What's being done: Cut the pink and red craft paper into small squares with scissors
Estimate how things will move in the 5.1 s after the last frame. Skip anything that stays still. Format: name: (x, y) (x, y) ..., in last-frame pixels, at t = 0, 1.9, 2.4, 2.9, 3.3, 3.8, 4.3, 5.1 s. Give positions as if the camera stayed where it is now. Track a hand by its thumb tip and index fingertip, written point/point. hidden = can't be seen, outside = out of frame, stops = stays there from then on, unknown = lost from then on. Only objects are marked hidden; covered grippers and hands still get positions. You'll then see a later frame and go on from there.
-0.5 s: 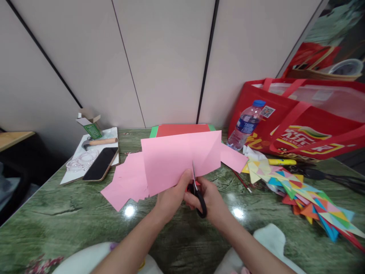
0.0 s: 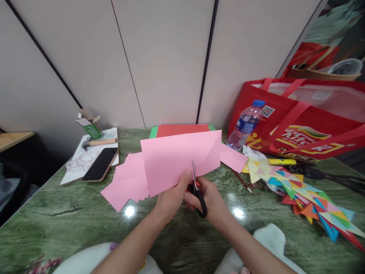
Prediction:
black-handled scissors: (197, 192) (197, 187) (195, 186) (195, 186) (190, 193) (195, 186) (206, 181) (222, 177)
pink paper sheet: (181, 160) (194, 158) (192, 156) (182, 151) (171, 146) (140, 150) (137, 165) (137, 165)
right hand: (179, 196)/(189, 187) (188, 186)/(192, 198) (187, 185)/(194, 199) (186, 186)/(190, 195) (179, 196)/(183, 199) (183, 185)/(186, 190) (198, 171)/(198, 178) (212, 167)/(214, 170)

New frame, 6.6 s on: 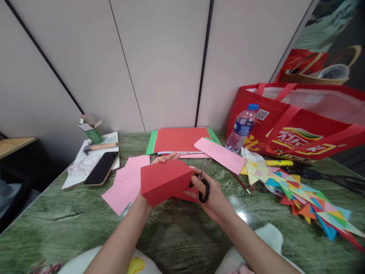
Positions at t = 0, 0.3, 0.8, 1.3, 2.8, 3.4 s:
black-handled scissors: (203, 183) (202, 183) (211, 171) (200, 185) (193, 200) (193, 200)
creased red paper sheet: (167, 181) (166, 181) (179, 172) (156, 144) hidden (173, 160)
left hand: (164, 163)/(165, 164) (170, 162)/(178, 168) (180, 176)/(182, 167) (166, 148)/(167, 145) unknown
right hand: (193, 177)/(191, 171) (189, 182)/(192, 175) (202, 171)/(205, 163) (189, 181)/(188, 176) (178, 212)/(182, 193) (177, 212)/(181, 193)

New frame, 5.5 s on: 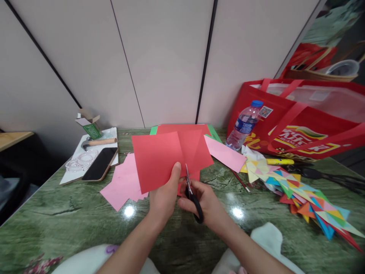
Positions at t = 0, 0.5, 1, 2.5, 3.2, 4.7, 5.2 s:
black-handled scissors: (192, 195) (193, 194) (194, 194) (194, 192) (194, 192) (216, 177) (192, 195)
creased red paper sheet: (172, 158) (175, 160) hidden (178, 161) (177, 161) (190, 161) (162, 149)
right hand: (175, 205)/(181, 195) (175, 204)/(182, 189) (176, 202)/(180, 189) (176, 200)/(183, 190) (176, 197)/(182, 191) (206, 167)/(209, 161) (179, 201)/(179, 186)

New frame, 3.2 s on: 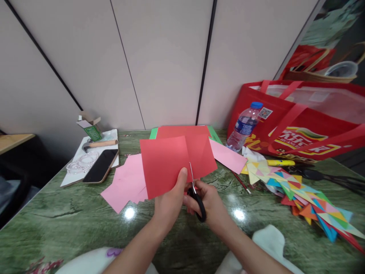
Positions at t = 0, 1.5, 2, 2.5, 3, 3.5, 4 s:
black-handled scissors: (195, 194) (217, 179) (193, 197) (190, 201) stops
creased red paper sheet: (178, 163) (191, 163) (162, 151) (170, 155) (177, 159) stops
left hand: (183, 169)/(184, 173) (198, 196)/(196, 180) (170, 155)/(174, 154) unknown
right hand: (177, 199)/(183, 193) (207, 169)/(209, 163) (180, 204)/(180, 188) (177, 210)/(176, 198) stops

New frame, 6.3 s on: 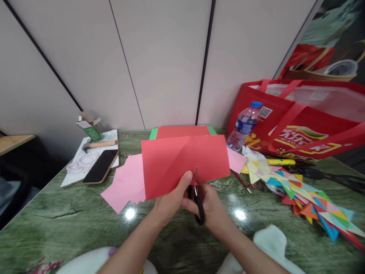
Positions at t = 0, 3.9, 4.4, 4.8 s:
black-handled scissors: (197, 196) (204, 193) stops
right hand: (175, 202)/(185, 190) (184, 195)/(189, 188) (184, 192)/(190, 187) (186, 187)/(190, 191)

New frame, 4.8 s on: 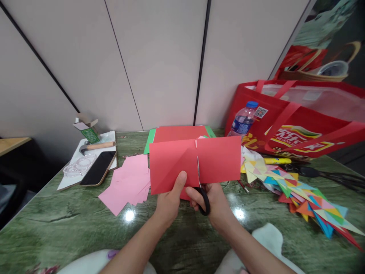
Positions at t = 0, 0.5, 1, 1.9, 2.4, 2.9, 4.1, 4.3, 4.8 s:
black-handled scissors: (202, 192) (200, 188) (187, 199) (183, 191) (191, 184) (198, 179) (207, 175) (210, 174) (213, 174)
creased red paper sheet: hidden (196, 162) (169, 155) (128, 191) stops
folded red paper: (185, 194) (185, 194) (185, 194) (180, 180) (180, 175) (182, 171) (180, 170) (181, 169) (186, 166)
right hand: (183, 188)/(188, 192) (187, 186)/(195, 197) (174, 207)/(179, 204) (189, 198)/(181, 190) (193, 185)/(188, 181) (195, 179)/(194, 176) (196, 173)/(203, 165) (199, 171)/(206, 166) (202, 169)/(209, 166)

